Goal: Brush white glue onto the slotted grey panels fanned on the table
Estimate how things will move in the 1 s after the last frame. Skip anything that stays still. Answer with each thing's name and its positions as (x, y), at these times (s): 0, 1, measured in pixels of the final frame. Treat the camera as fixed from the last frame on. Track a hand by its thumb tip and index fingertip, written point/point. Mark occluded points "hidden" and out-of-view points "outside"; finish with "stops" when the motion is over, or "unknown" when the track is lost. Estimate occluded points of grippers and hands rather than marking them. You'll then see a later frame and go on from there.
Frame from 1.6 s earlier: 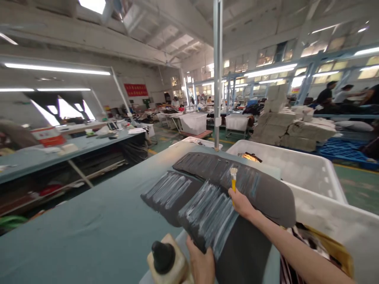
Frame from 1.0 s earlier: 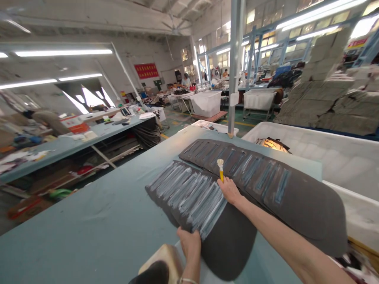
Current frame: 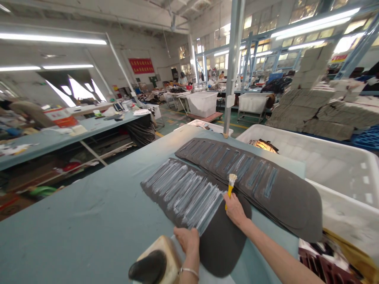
yellow-handled glue brush: (230, 186) (244, 221)
left hand: (191, 228)/(175, 227) outside
right hand: (231, 203)/(225, 200) (234, 237)/(235, 240)

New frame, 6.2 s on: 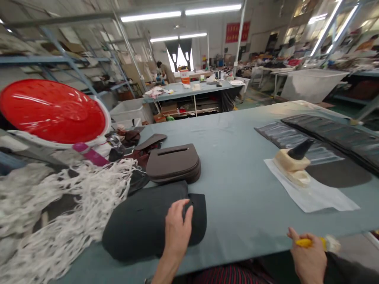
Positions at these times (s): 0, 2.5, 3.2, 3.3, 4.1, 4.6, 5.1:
yellow-handled glue brush: (317, 243) (325, 182) (378, 212) outside (213, 172) (148, 155) (158, 142)
left hand: (190, 208)/(188, 201) (311, 238)/(302, 234) (360, 238)/(375, 220) (367, 243)/outside (196, 172)/(198, 168) (166, 174)/(163, 167) (166, 172)/(166, 165)
right hand: (290, 230)/(302, 240) (328, 184)/(320, 181) (358, 205)/(362, 211) (366, 208)/(370, 219) unknown

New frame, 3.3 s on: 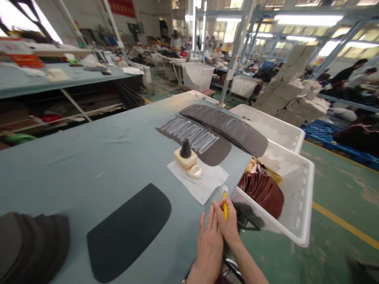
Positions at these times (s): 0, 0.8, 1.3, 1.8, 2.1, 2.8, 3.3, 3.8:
yellow-handled glue brush: (225, 204) outside hidden outside outside outside outside outside
left hand: (224, 231)/(226, 212) outside outside outside outside outside outside outside

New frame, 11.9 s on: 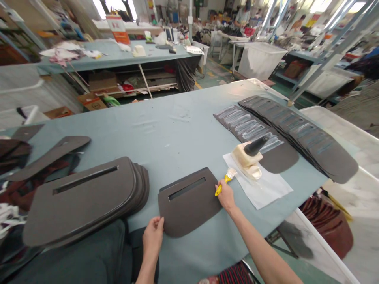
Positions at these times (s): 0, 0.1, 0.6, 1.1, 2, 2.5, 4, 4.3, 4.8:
yellow-handled glue brush: (225, 181) (225, 180) (226, 179) (225, 180) (224, 180) (224, 179) (221, 168) (219, 159) (183, 195)
slotted grey panel: (189, 202) (189, 201) (191, 199) (192, 199) (190, 201) (192, 199) (189, 186) (191, 174) (192, 174)
left hand: (164, 217)/(161, 219) (163, 217)/(160, 219) (163, 216)/(161, 209) (162, 215)/(160, 209) (163, 215)/(160, 210) (163, 214)/(161, 209) (162, 197)/(158, 194) (158, 194)/(154, 190) outside
right hand: (217, 186)/(218, 186) (217, 186)/(218, 185) (217, 185)/(218, 184) (216, 185)/(219, 184) (218, 186)/(218, 185) (217, 186)/(218, 185) (213, 174)/(214, 173) (210, 165)/(213, 163) (173, 210)/(174, 209)

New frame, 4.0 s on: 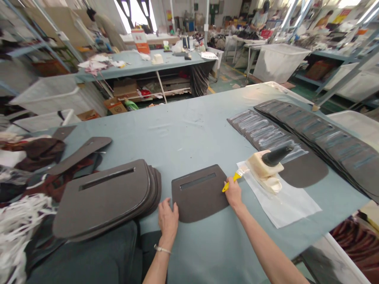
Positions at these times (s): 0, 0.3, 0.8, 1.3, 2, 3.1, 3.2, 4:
yellow-handled glue brush: (235, 177) (232, 168) (195, 205) (138, 245) (125, 282) (134, 276) outside outside
slotted grey panel: (200, 193) (202, 181) stops
stack of green-backed brown leather pieces: (86, 256) (86, 256) (86, 256) (86, 256) outside outside hidden hidden
left hand: (173, 204)/(169, 200) (170, 201)/(166, 196) outside outside/(82, 277) outside/(120, 264) outside unknown
right hand: (225, 183)/(226, 182) (222, 173)/(226, 172) (184, 220)/(186, 219) (103, 282)/(122, 257) outside outside outside unknown

